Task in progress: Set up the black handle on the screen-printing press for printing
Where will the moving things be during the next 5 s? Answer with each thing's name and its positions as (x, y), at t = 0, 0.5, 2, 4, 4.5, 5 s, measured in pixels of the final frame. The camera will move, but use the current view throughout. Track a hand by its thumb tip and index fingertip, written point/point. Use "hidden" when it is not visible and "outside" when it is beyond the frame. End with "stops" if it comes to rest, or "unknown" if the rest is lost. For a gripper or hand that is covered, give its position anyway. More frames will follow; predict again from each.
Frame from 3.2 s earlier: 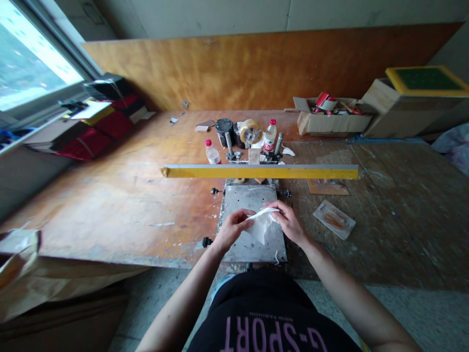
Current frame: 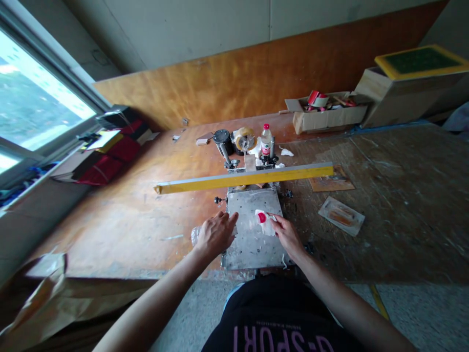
small clear plastic bottle with red cap: (224, 229) (222, 227) (214, 166) (201, 165) stops
green mesh printing screen with yellow-taped frame: (248, 180) (248, 180) (248, 180) (253, 223) (253, 223) (252, 206)
white wiping cloth: (265, 224) (265, 224) hidden hidden (307, 202) (297, 211)
left hand: (230, 233)/(236, 218) (229, 229)/(234, 217) (220, 166)/(215, 163) (204, 254)/(213, 250) (206, 256)/(214, 250) (181, 216)/(197, 216)
right hand: (270, 220)/(265, 216) (270, 218)/(266, 218) (292, 222)/(288, 228) unknown

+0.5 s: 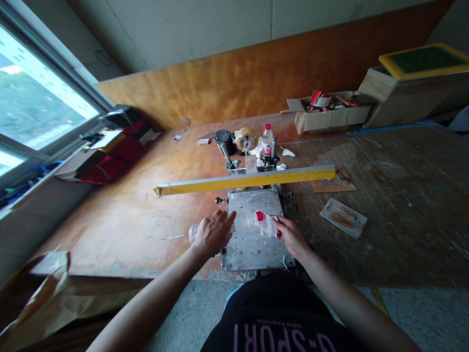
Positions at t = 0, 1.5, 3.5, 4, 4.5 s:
small clear plastic bottle with red cap: (222, 228) (215, 166) (201, 166) stops
green mesh printing screen with yellow-taped frame: (248, 180) (248, 180) (253, 224) (253, 224) (252, 207)
white wiping cloth: (265, 225) hidden hidden (308, 203) (298, 213)
left hand: (229, 230)/(235, 218) (221, 166)/(216, 163) (204, 255)/(213, 251) (206, 257)/(214, 252) (181, 217)/(197, 217)
right hand: (271, 219)/(266, 219) (293, 224)/(288, 229) unknown

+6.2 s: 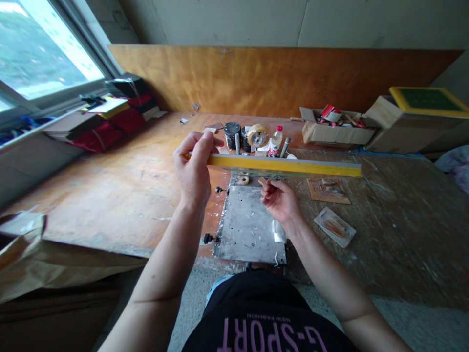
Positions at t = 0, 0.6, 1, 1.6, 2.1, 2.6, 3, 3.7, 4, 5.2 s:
green mesh printing screen with yellow-taped frame: (270, 166) (272, 166) (270, 166) (268, 165) (264, 164) (235, 165) (241, 174) (247, 180) (248, 180) (266, 170)
left hand: (210, 133)/(215, 154) (208, 132)/(213, 153) (208, 131)/(214, 152) (209, 131)/(215, 151) (205, 134)/(218, 146) (206, 143)/(212, 161) (206, 144)/(206, 164) (206, 145)/(203, 164) (207, 146)/(204, 165) (246, 174)/(203, 151)
right hand: (272, 183)/(271, 184) (264, 178)/(267, 185) (260, 178)/(261, 188) (258, 183)/(257, 190) (268, 181)/(265, 182) (266, 182)/(266, 180) (260, 181)/(255, 187) (230, 201)/(222, 198) (227, 208)/(220, 203) (243, 205)/(239, 200)

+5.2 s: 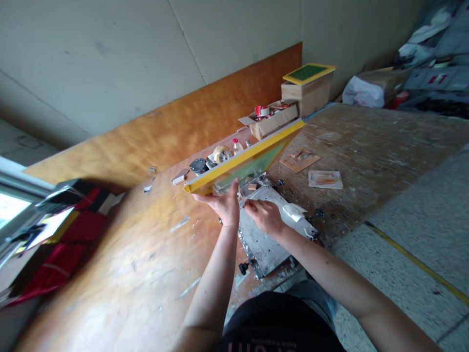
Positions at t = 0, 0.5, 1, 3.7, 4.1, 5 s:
strip of clear adhesive tape: (244, 199) (245, 207) (244, 207) (260, 198) (278, 222) (276, 218)
left hand: (236, 180)/(190, 187) (236, 177)/(199, 182) (235, 179)/(197, 184) (234, 183)/(201, 190) (235, 185)/(209, 192) (272, 220)/(275, 213)
right hand: (251, 207)/(245, 207) (255, 208)/(249, 210) (255, 208)/(251, 210) (265, 222)/(269, 218) (277, 222)/(282, 219) (274, 215)/(278, 213)

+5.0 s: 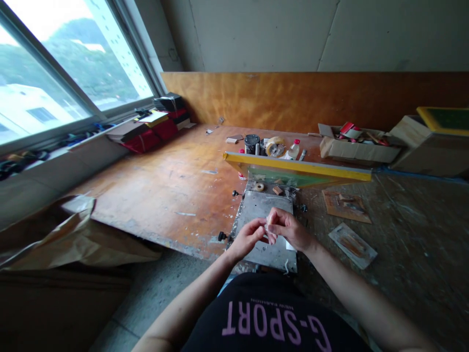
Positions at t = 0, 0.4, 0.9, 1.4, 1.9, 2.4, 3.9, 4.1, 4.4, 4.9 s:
strip of clear adhesive tape: (269, 230) (263, 233) (257, 225) (252, 216) (240, 216) (238, 223) hidden hidden hidden hidden
left hand: (265, 228)/(272, 226) (258, 229)/(259, 224) (252, 224)/(249, 229) (244, 220)/(242, 224) (240, 218)/(237, 222) (240, 223)/(236, 218) unknown
right hand: (268, 227)/(274, 228) (264, 224)/(270, 226) (261, 219)/(265, 223) (258, 215)/(259, 212) (267, 209)/(273, 196) (241, 222)/(241, 223) (191, 209)/(193, 210) (211, 205)/(214, 206) (257, 199)/(259, 199) (273, 206)/(272, 205)

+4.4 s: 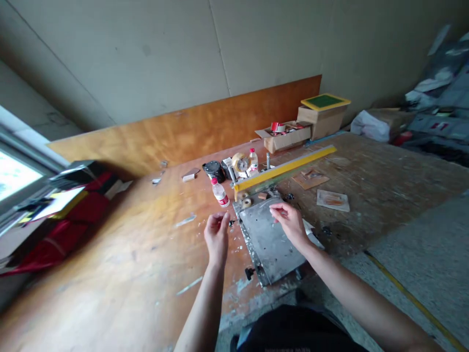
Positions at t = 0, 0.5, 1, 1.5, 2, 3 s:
green mesh printing screen with yellow-taped frame: (280, 173) (280, 173) (280, 173) (280, 173) (280, 173) (290, 207)
white wiping cloth: (311, 233) (311, 233) (311, 233) (301, 227) (301, 229) hidden
left hand: (227, 217)/(226, 219) (263, 194)/(262, 194) (266, 200)/(266, 199) (250, 211)/(250, 211) (244, 206)/(242, 205) (283, 249)/(273, 234)
right hand: (270, 210)/(268, 210) (283, 207)/(280, 208) (296, 209)/(293, 210) (301, 219)/(299, 212) (301, 224)/(302, 220) (293, 236)/(283, 234)

